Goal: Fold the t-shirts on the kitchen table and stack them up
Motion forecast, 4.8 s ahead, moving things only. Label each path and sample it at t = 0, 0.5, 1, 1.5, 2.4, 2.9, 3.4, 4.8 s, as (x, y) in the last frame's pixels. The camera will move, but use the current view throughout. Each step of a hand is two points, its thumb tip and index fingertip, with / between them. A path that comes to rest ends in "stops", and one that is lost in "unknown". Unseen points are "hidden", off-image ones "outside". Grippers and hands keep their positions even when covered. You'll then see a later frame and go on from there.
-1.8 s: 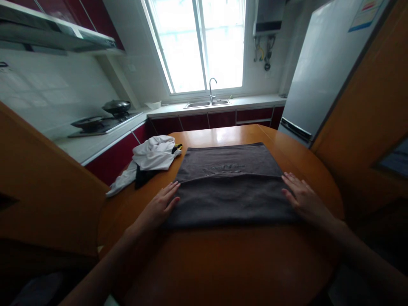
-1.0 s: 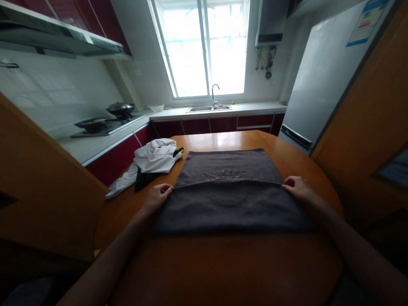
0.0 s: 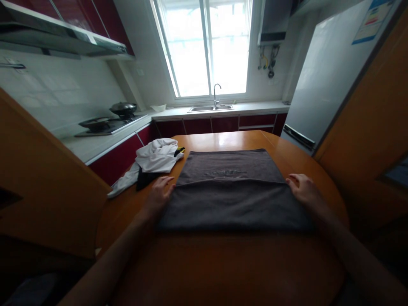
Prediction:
dark gray t-shirt: (232, 188) (232, 188) (231, 188) (232, 189) (232, 189) (235, 226) (231, 205) (228, 186)
left hand: (177, 184)/(176, 178) (196, 203)/(198, 188) (217, 233)/(224, 209) (176, 224)/(182, 204) (154, 225)/(167, 220) (125, 284)/(140, 276) unknown
right hand: (286, 179)/(286, 177) (256, 205)/(253, 188) (245, 224)/(238, 205) (289, 222)/(281, 201) (313, 222)/(302, 220) unknown

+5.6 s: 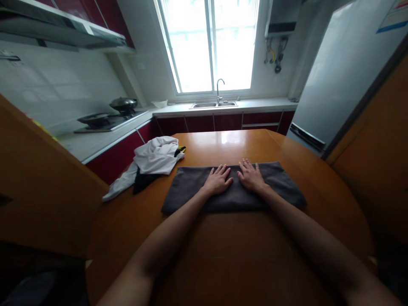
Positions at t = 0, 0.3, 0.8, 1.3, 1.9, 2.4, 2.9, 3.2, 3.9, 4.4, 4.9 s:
left hand: (233, 179)/(231, 169) (233, 179)/(231, 169) (233, 177)/(231, 168) (244, 195)/(244, 183) (244, 191)/(243, 180) (216, 173)/(212, 165) (197, 171)/(193, 165) (209, 174)/(205, 166) (240, 178)/(235, 169) (241, 179)/(236, 170) (241, 174)/(236, 165)
right hand: (238, 173)/(239, 164) (253, 168)/(255, 160) (272, 165)/(275, 159) (249, 186)/(250, 175) (271, 175)/(275, 167) (269, 175)/(271, 167) (269, 173)/(272, 166) (273, 172)/(275, 166) (282, 174)/(286, 178) (281, 172)/(280, 172) (276, 155)/(277, 155)

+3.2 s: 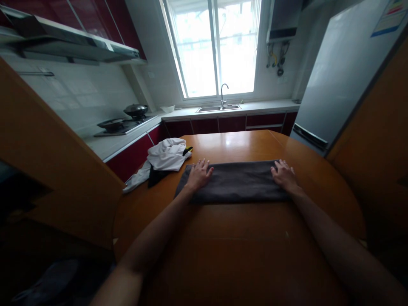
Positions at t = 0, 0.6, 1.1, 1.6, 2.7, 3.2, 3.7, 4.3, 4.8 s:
dark gray t-shirt: (237, 183) (237, 181) (237, 182) (239, 178) (235, 176) (235, 175) (210, 179) (202, 179) (202, 180)
left hand: (213, 169)/(210, 162) (242, 173)/(238, 165) (243, 174)/(238, 166) (243, 170)/(239, 162) (239, 181)/(236, 171) (235, 165)/(235, 158) (200, 147)/(201, 145) (192, 170)/(191, 158) (188, 175)/(189, 161)
right hand: (273, 167)/(275, 162) (282, 169)/(286, 173) (280, 167)/(279, 167) (274, 150)/(275, 151) unknown

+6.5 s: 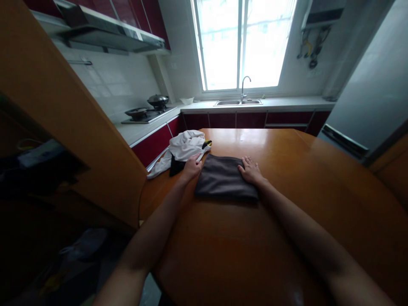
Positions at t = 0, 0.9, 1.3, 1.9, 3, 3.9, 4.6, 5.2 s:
dark gray t-shirt: (226, 178) (223, 177) (226, 176) (226, 180) (225, 178) (226, 179) (245, 173) (318, 162)
left hand: (205, 161)/(205, 151) (216, 168)/(215, 160) (216, 168)/(215, 160) (216, 169)/(215, 160) (210, 152)/(209, 149) (205, 174)/(200, 180) (223, 172)/(217, 177) (293, 160)/(289, 163)
right hand: (239, 165)/(242, 158) (229, 176)/(230, 166) (217, 191)/(219, 178) (231, 159)/(234, 149) (244, 160)/(244, 154) (252, 181)/(254, 183) (268, 175)/(269, 177) (346, 166)/(346, 166)

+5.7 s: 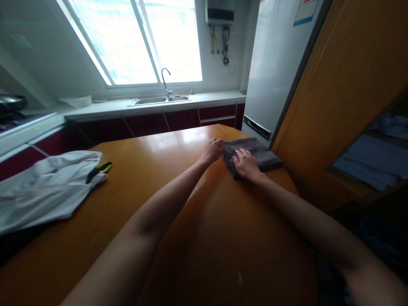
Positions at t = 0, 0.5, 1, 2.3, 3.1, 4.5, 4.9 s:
dark gray t-shirt: (249, 156) (252, 157) (246, 156) (248, 166) stops
white t-shirt: (45, 189) (45, 189) (45, 189) (45, 189) (45, 189) (56, 194) (76, 198)
left hand: (224, 145)/(224, 145) (225, 149)/(225, 142) (200, 151)/(202, 145) (128, 214)/(134, 201) (129, 213)/(136, 203) (95, 209)/(109, 195) (116, 210)/(124, 196)
right hand: (235, 158)/(236, 152) (233, 162)/(236, 153) (263, 160)/(272, 154) (156, 215)/(163, 199) (164, 213)/(168, 199) (164, 213)/(169, 199) (167, 210)/(171, 195)

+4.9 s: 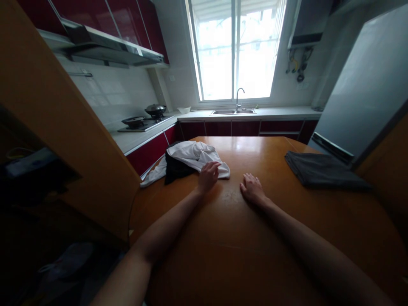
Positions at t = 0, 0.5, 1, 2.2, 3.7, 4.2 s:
white t-shirt: (198, 158) (198, 158) (212, 166) (232, 175) (240, 174) (238, 172)
left hand: (217, 170)/(221, 164) (208, 166)/(209, 168) (231, 188)/(242, 183) (225, 174)/(229, 172) (229, 181)/(230, 172) (238, 188)/(240, 179)
right hand: (242, 183)/(244, 175) (241, 184)/(242, 176) (243, 177)/(242, 171) (254, 175)/(252, 170) (246, 188)/(250, 182) (272, 172)/(275, 169)

